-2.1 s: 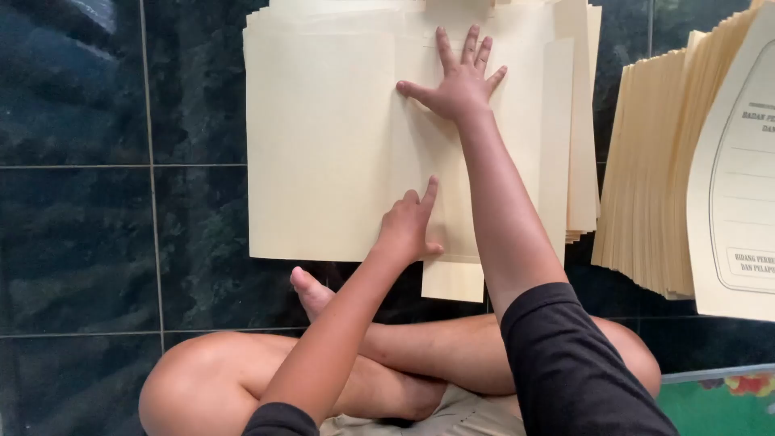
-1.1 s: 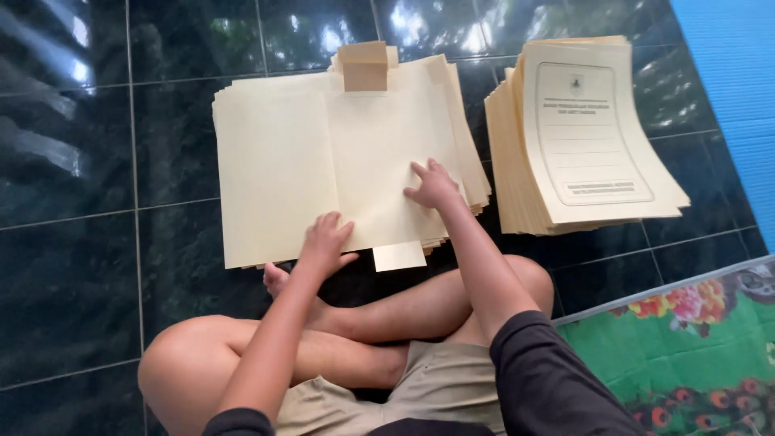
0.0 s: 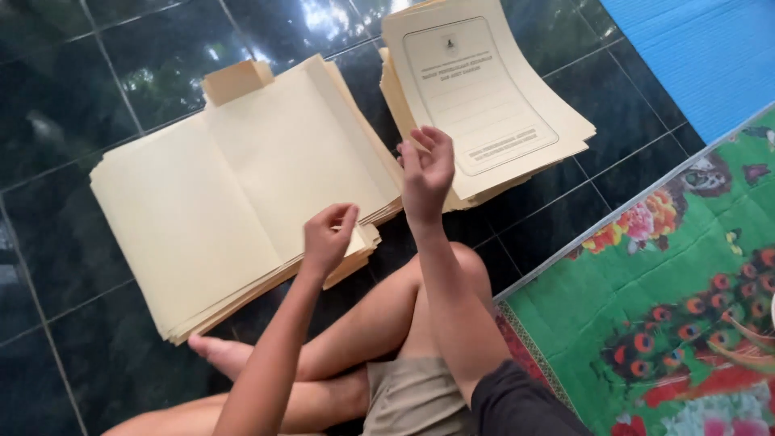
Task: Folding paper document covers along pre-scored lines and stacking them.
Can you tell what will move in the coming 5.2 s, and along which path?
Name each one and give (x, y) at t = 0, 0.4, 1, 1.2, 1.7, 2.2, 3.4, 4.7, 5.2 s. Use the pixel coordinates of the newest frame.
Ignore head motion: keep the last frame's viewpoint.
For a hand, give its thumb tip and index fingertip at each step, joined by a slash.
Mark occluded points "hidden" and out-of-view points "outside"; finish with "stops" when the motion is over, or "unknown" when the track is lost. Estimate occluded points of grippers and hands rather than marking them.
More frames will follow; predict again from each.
cream paper document folder: (478, 97) (478, 96) (349, 116) (294, 147) (276, 206) (257, 208) (245, 202) (258, 220) (253, 202)
left hand: (357, 210)/(357, 208) (454, 157)/(447, 174) (308, 186)/(306, 170) (250, 227)/(247, 210) (241, 260)/(233, 256) (266, 272)/(264, 258) (313, 290)/(290, 252) (311, 280)/(283, 246) (312, 278)/(288, 247)
right hand: (407, 140)/(421, 126) (502, 143)/(526, 141) (420, 139)/(434, 124) (354, 168)/(374, 143) (275, 221)/(258, 214) (268, 243)/(266, 218) (319, 201)/(349, 184) (304, 129)/(309, 107) (338, 163)/(340, 149)

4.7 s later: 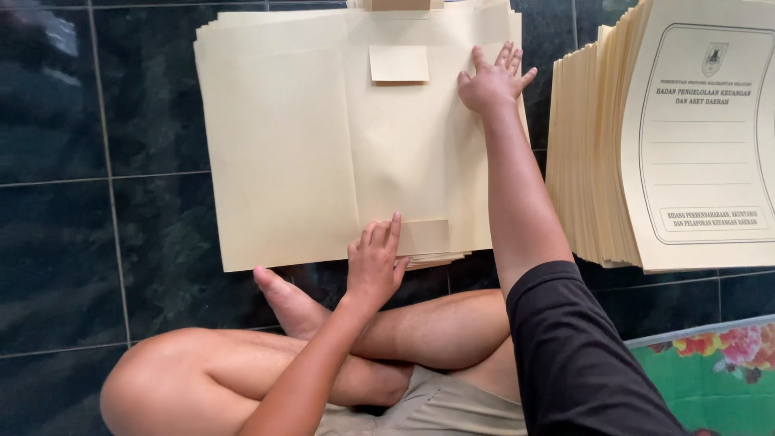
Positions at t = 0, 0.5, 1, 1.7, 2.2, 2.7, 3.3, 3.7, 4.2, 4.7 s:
cream paper document folder: (357, 151) (364, 119) (361, 100) (365, 125) (359, 124) (365, 114) (381, 147) (374, 151) (370, 143) (370, 114)
left hand: (405, 259)/(395, 213) (406, 258)/(397, 215) (400, 261)/(389, 262) (400, 261)/(398, 235) (392, 253)/(395, 228) (397, 255)/(396, 216) (393, 252)/(392, 216) (393, 253)/(393, 216) (399, 252)/(398, 217) (381, 244)/(397, 216)
right hand: (465, 74)/(482, 47) (487, 137)/(492, 118) (499, 204)/(491, 196) (404, 256)/(420, 199) (462, 240)/(435, 185) (398, 151)/(409, 117) (363, 90)/(387, 43) (357, 78)/(379, 34) (360, 93)/(375, 55) (431, 189)/(438, 163)

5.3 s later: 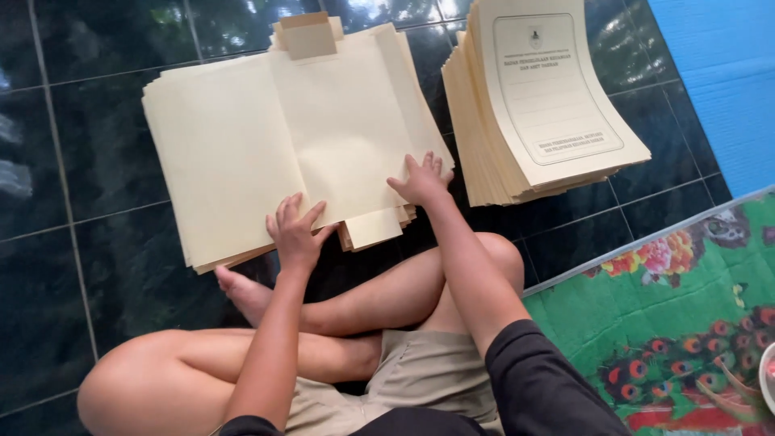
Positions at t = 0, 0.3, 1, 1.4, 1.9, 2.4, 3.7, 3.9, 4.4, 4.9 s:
cream paper document folder: (291, 148) (283, 156) (251, 152) stops
cream paper document folder: (557, 91) (557, 91) (557, 91) (537, 102) (387, 106) (345, 167) (313, 145) (315, 147) (281, 143) (286, 161)
left hand: (336, 224)/(324, 205) (338, 229)/(327, 206) (510, 145)/(499, 154) (512, 150)/(510, 155) (335, 174)/(329, 158) (332, 234)/(295, 205) (347, 250)/(343, 235) (328, 236)/(307, 210) (306, 233)/(269, 212) (309, 245)/(272, 232)
right hand: (388, 176)/(408, 158) (390, 171)/(405, 150) (635, 130)/(632, 130) (629, 123)/(622, 123) (469, 126)/(483, 121) (387, 173)/(412, 166) (332, 184)/(322, 192) (322, 199)/(325, 189) (358, 187)/(375, 172) (357, 186)/(381, 157)

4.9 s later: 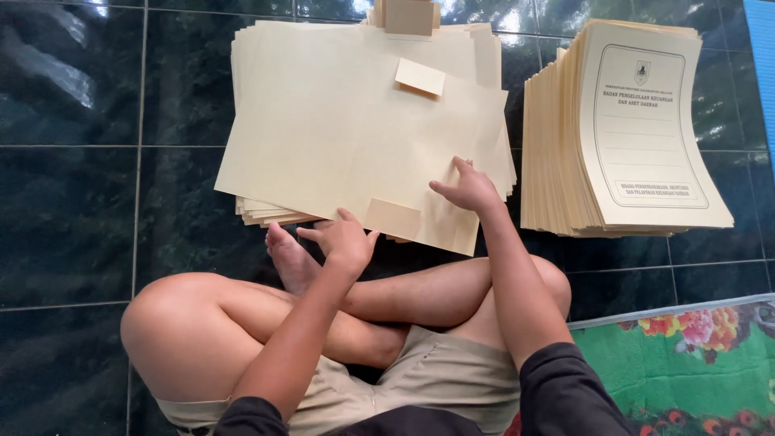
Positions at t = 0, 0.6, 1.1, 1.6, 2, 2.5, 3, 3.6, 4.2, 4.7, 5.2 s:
cream paper document folder: (361, 143) (360, 136) (358, 121) (352, 119) (351, 122) (356, 131) (352, 128) (352, 134) (353, 119) (349, 113) (356, 112)
left hand: (372, 231)/(338, 210) (397, 236)/(392, 228) (401, 238)/(406, 237) (396, 246)/(393, 248) (394, 252)/(399, 240) (407, 242)/(400, 237) (406, 243)/(402, 230) (393, 221)/(388, 195) stops
right hand: (433, 185)/(459, 162) (431, 176)/(454, 148) (438, 122)/(454, 109) (430, 84)/(439, 74) (445, 119)/(450, 110) (461, 200)/(463, 200) (433, 216)/(445, 217) (404, 223)/(428, 208) (385, 142)/(397, 118) (364, 90)/(384, 77) (358, 85)/(381, 59)

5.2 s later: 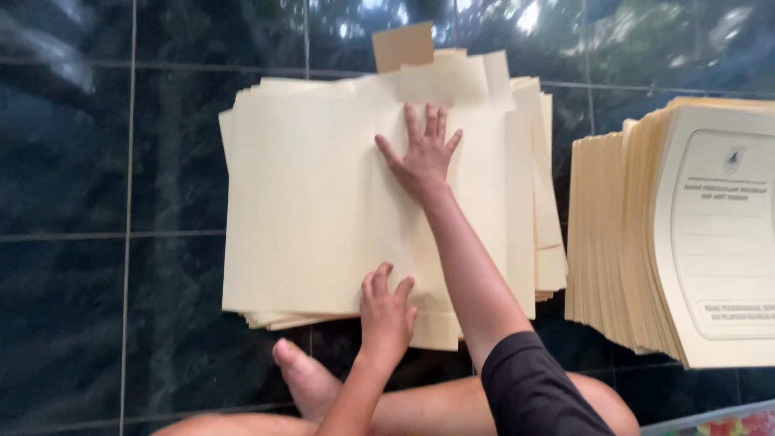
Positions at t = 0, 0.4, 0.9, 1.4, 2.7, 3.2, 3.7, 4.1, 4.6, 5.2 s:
cream paper document folder: (466, 79) (466, 79) (466, 79) (466, 79) (451, 231) hidden hidden hidden hidden hidden
cream paper document folder: (378, 206) (385, 209) (374, 210) (382, 187) (378, 196) (391, 191) (379, 196) (382, 193) stops
left hand: (408, 312)/(409, 281) (411, 310)/(411, 280) (415, 319)/(412, 281) (412, 308)/(422, 271) (370, 302)/(386, 276) (436, 323)/(451, 304) (439, 310)/(460, 291) (455, 338)/(454, 314) (443, 324)/(453, 307) (445, 317)/(452, 306)
right hand: (379, 141)/(409, 105) (392, 131)/(439, 106) (432, 172)/(447, 140) (508, 226)/(512, 217) (531, 251)/(543, 247) (547, 270)/(543, 261) (543, 283)/(539, 275) (557, 244)/(555, 250) (498, 244)/(516, 223) (499, 173)/(512, 151)

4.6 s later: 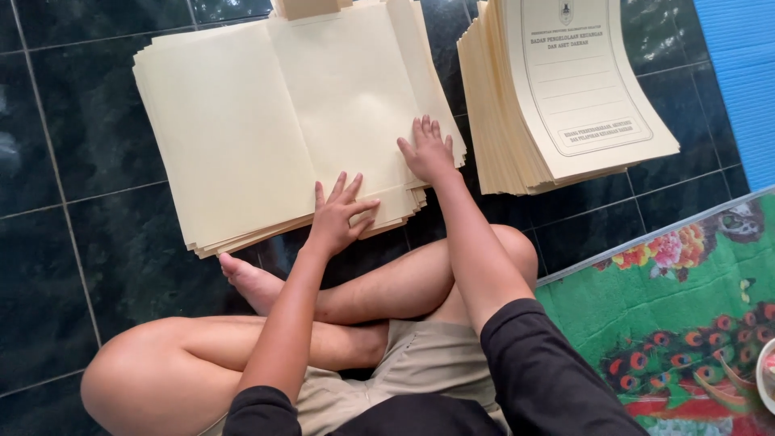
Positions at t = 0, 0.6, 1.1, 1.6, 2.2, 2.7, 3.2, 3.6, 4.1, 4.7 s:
cream paper document folder: (584, 73) (584, 73) (584, 73) (584, 73) (584, 73) (585, 73) (565, 75) (473, 58) (335, 83) (342, 105)
left hand: (374, 221)/(379, 204) (369, 210)/(375, 200) (367, 209)/(370, 201) (373, 209)/(375, 198) (476, 175)/(471, 174) (559, 147)/(537, 164) (517, 136)/(514, 135) (412, 147)/(414, 133) (291, 183)/(289, 169) (328, 205)/(317, 168)
right hand: (400, 138)/(417, 122) (394, 86)/(403, 68) (372, 48)/(380, 34) (407, 114)/(408, 95) (545, 147)/(543, 141) (627, 183)/(615, 180) (590, 179)/(581, 175) (570, 154)/(586, 160) (411, 155)/(428, 146) (386, 153)/(380, 134)

